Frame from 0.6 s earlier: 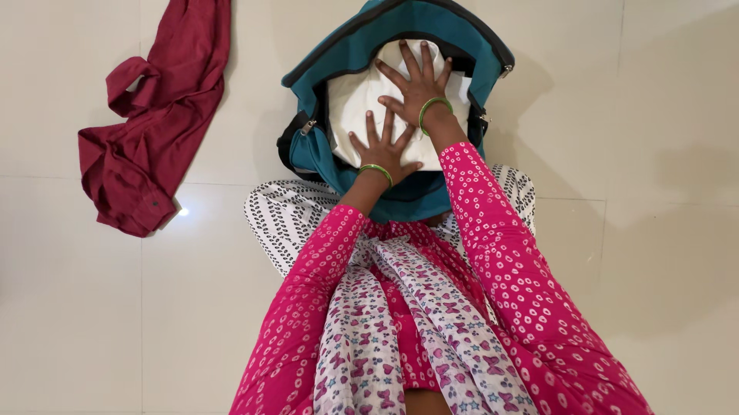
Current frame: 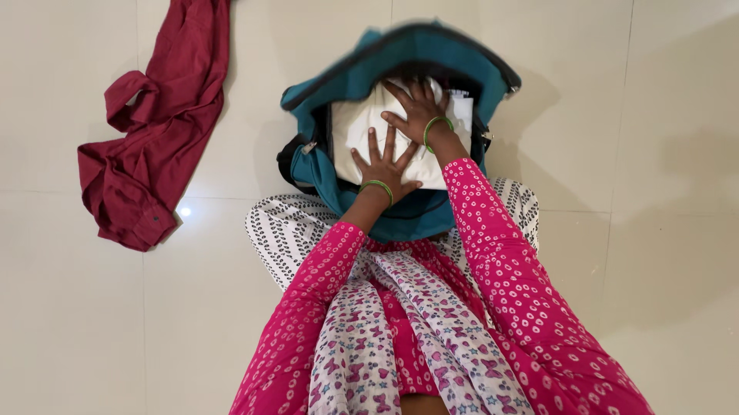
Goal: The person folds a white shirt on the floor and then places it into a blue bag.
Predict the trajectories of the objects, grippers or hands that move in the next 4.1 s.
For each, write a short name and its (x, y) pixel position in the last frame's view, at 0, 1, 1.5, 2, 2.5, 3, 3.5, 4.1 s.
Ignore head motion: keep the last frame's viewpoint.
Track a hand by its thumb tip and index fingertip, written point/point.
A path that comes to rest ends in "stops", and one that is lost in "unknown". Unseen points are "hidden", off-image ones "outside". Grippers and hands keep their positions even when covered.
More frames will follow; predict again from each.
teal blue bag: (395, 134) (395, 134) (395, 134) (395, 134) (396, 145) (398, 141) (483, 85) (668, 102)
folded white shirt: (400, 131) (407, 139) (407, 140) (408, 143) (406, 147) (413, 144) (502, 81) (669, 86)
right hand: (383, 117)/(386, 82) (408, 176)/(450, 135) (408, 181)/(444, 140) (426, 177)/(458, 135) (475, 127)/(524, 90) (497, 96)/(513, 86) (623, 74)/(648, 64) outside

